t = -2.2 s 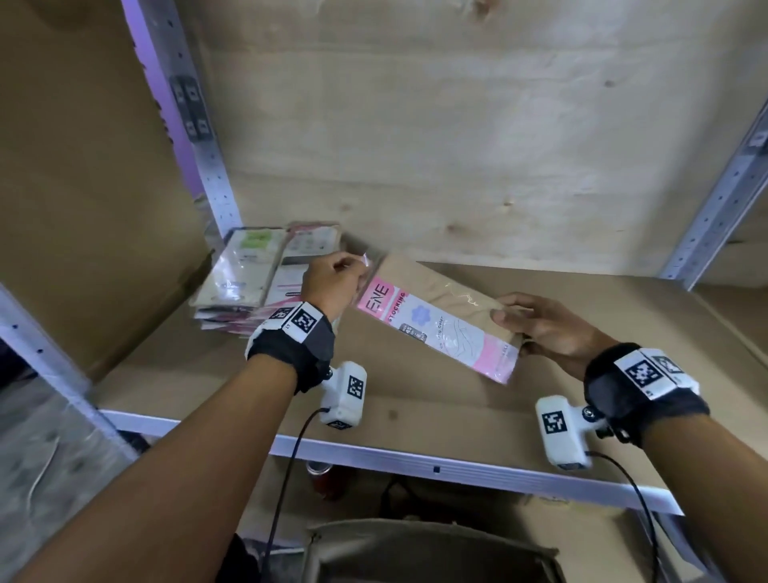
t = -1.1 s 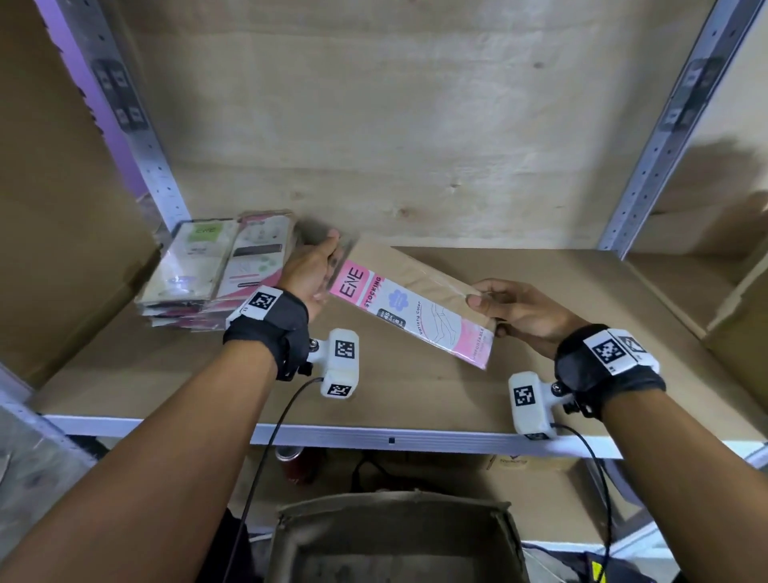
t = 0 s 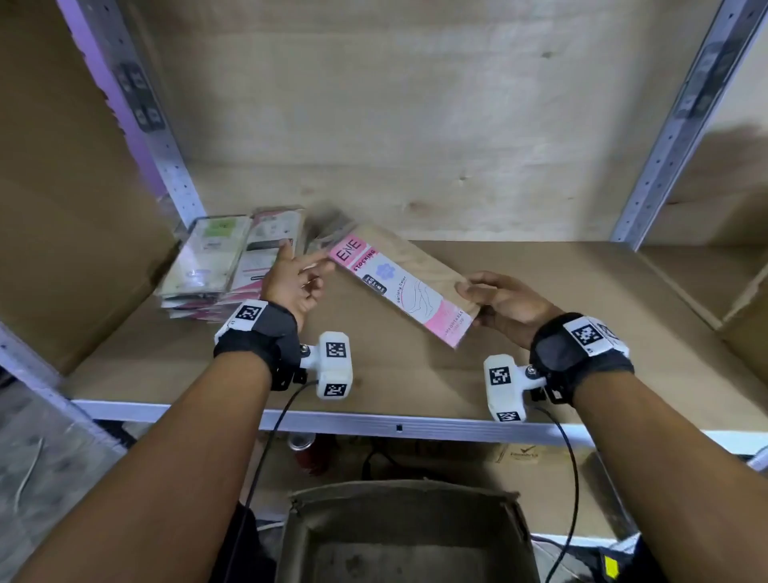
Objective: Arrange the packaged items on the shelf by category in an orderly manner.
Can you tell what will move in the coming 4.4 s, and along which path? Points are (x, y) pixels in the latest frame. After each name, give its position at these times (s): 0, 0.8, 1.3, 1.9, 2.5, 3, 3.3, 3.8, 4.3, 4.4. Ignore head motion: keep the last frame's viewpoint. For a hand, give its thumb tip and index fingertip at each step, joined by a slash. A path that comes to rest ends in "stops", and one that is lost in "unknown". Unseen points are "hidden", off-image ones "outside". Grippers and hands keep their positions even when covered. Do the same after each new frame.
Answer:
beige stocking pack with pink label: (402, 282) (421, 287) (422, 302) (495, 294) (572, 287) (581, 285) stops
left hand: (292, 243)/(325, 252) (405, 319)/(396, 305) (402, 316)/(381, 305) (484, 315)/(482, 311) (565, 308)/(568, 300) (579, 303)/(579, 296) (541, 276)/(527, 276) (333, 244)/(340, 252) (204, 245)/(211, 253) (197, 250)/(202, 257)
right hand: (456, 288)/(453, 286) (451, 326)/(455, 322) (445, 325)/(457, 316) (519, 315)/(524, 306) (600, 307)/(597, 309) (611, 304)/(611, 301) (612, 280)/(600, 277) (435, 281)/(433, 285) (264, 262)/(285, 273) (263, 278)/(284, 278)

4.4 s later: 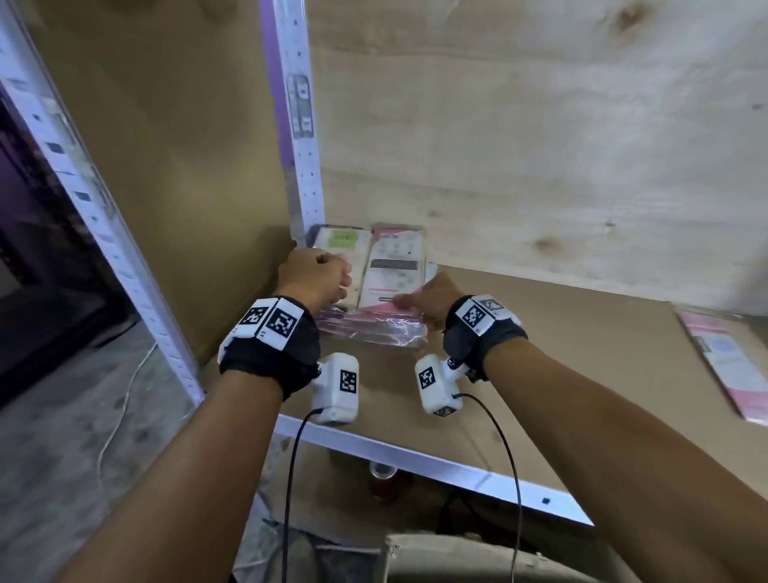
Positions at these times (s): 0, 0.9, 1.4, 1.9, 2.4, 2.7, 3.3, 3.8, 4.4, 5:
beige stocking pack with pink label: (394, 269) (553, 298) (573, 354) (574, 378) (569, 378) (560, 370) (548, 314) (538, 311) (550, 336) (618, 323)
left hand: (342, 265)/(348, 273) (573, 267)/(553, 275) (531, 276)/(509, 268) (506, 296)/(514, 314) (518, 282)/(513, 309) (491, 270)/(507, 286) (560, 331)/(557, 329) (550, 331)/(549, 327) (562, 355)/(558, 351) (640, 380)/(626, 364)
right hand: (393, 301)/(410, 303) (668, 267)/(627, 292) (644, 376)/(630, 363) (661, 390)/(643, 381) (654, 396)/(636, 383) (647, 382)/(631, 374) (647, 349)/(632, 352) (630, 364)/(633, 358) (621, 381)/(620, 378) (681, 386)/(680, 371)

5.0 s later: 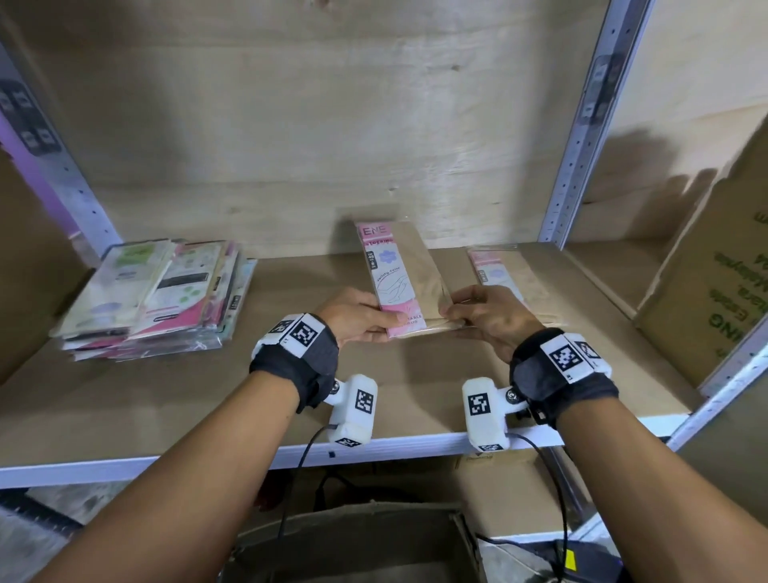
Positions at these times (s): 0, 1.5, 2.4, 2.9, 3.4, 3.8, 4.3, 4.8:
beige stocking pack with pink label: (403, 275) (518, 286) stops
beige stocking pack with pink label: (181, 286) (181, 286) (181, 286) (181, 286) (239, 298) (327, 274) (353, 314) (354, 338)
left hand: (405, 321)/(403, 310) (525, 316)/(505, 304) (223, 271)/(230, 282) (101, 272)/(112, 286) (181, 305)/(195, 282) (286, 273)/(283, 275) (298, 268)/(291, 271) (275, 264)/(276, 293)
right hand: (442, 316)/(445, 304) (561, 308)/(560, 295) (362, 298)/(358, 302) (161, 282)/(235, 277) (265, 299)/(269, 297) (365, 238)/(349, 251) (378, 316)/(383, 320) (380, 333)/(377, 329)

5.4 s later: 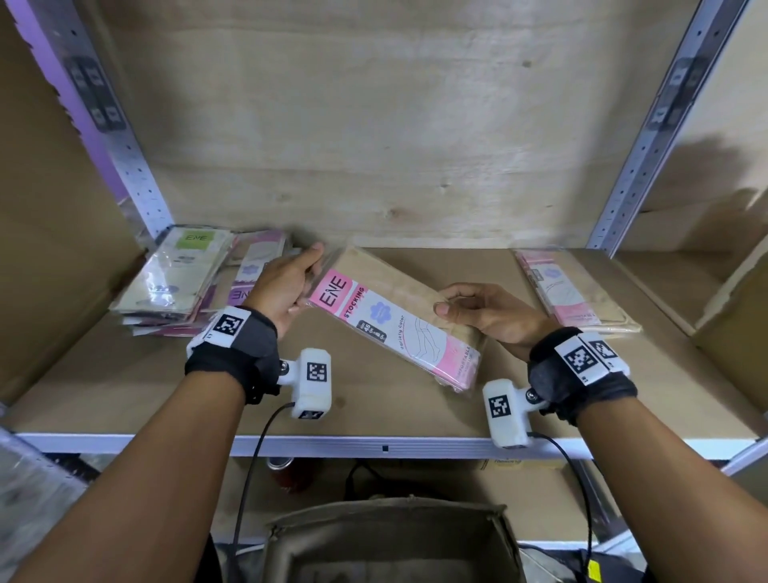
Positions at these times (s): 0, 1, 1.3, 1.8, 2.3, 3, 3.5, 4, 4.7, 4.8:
beige stocking pack with pink label: (398, 317) (404, 310) (395, 279) (371, 275) (383, 275) (514, 246) (567, 280) (561, 286) (574, 288) (574, 288)
left hand: (319, 245)/(319, 273) (285, 227)/(322, 258) (387, 278)/(389, 288) (362, 276)/(364, 279) (397, 317)/(394, 303) (518, 282)/(499, 271) (587, 304)/(556, 291) (583, 313)/(556, 299) (413, 291)/(410, 293) (354, 282)/(355, 288)
right hand: (438, 311)/(430, 308) (445, 303)/(435, 298) (434, 285)/(431, 286) (427, 303)/(423, 300) (425, 319)/(427, 311) (552, 287)/(564, 273) (617, 306)/(625, 298) (620, 314)/(623, 308) (489, 290)/(482, 291) (444, 306)/(440, 308)

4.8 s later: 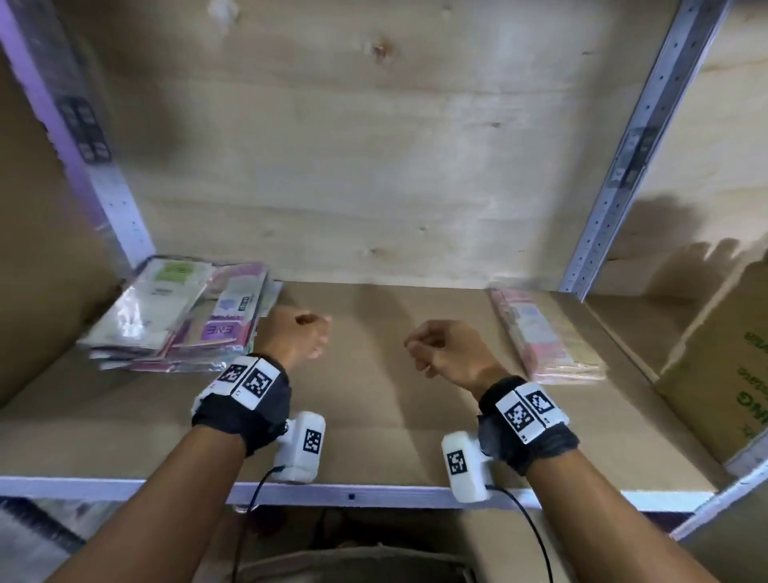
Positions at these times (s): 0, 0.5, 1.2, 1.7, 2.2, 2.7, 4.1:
stocking pack with purple label: (223, 305) (223, 305) (305, 346) (366, 318) (416, 325) (392, 371) (388, 367)
left hand: (328, 321)/(328, 327) (171, 292)/(176, 304) (245, 303)/(238, 301) (319, 315)/(318, 310) (395, 337)/(384, 330) (314, 299)/(319, 314) (311, 288)/(318, 314)
right hand: (414, 348)/(411, 349) (222, 316)/(248, 327) (343, 348)/(334, 344) (451, 319)/(439, 326) (427, 333)/(421, 326) (413, 369)/(414, 366) (422, 359)/(422, 364)

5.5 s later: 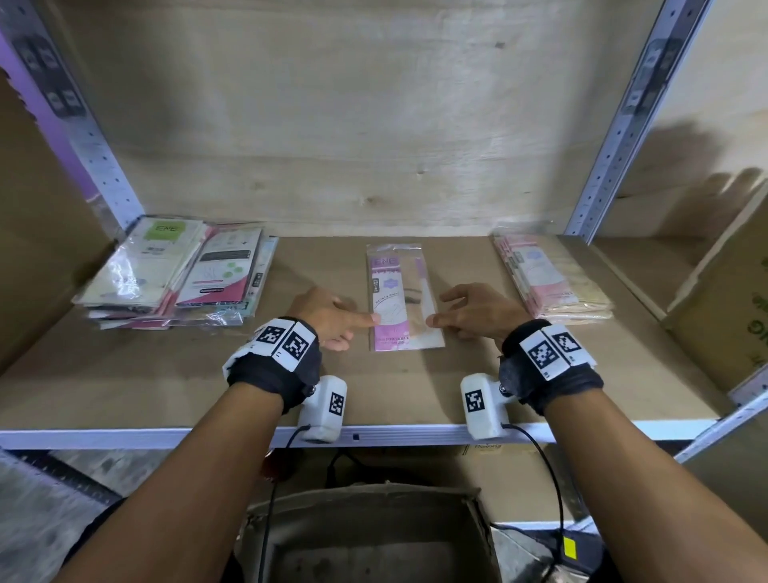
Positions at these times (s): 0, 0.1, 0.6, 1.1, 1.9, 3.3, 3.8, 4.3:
stocking pack with purple label: (404, 297) (404, 298) (439, 288) (477, 280) (452, 267) stops
black stocking pack with pink label: (222, 264) (222, 264) (222, 264) (222, 264) (222, 264) (369, 286) (392, 338) (388, 337)
left hand: (381, 318)/(354, 315) (381, 313)/(358, 308) (424, 304)/(414, 300) (453, 298)/(443, 291) (250, 252)/(247, 255) (333, 223)/(331, 225) (321, 245)/(316, 282) (321, 243)/(311, 283)
right hand: (424, 319)/(440, 300) (425, 315)/(439, 295) (460, 306)/(465, 292) (486, 303)/(489, 289) (340, 285)/(335, 285) (399, 296)/(405, 298) (421, 323)/(417, 323) (422, 321)/(418, 325)

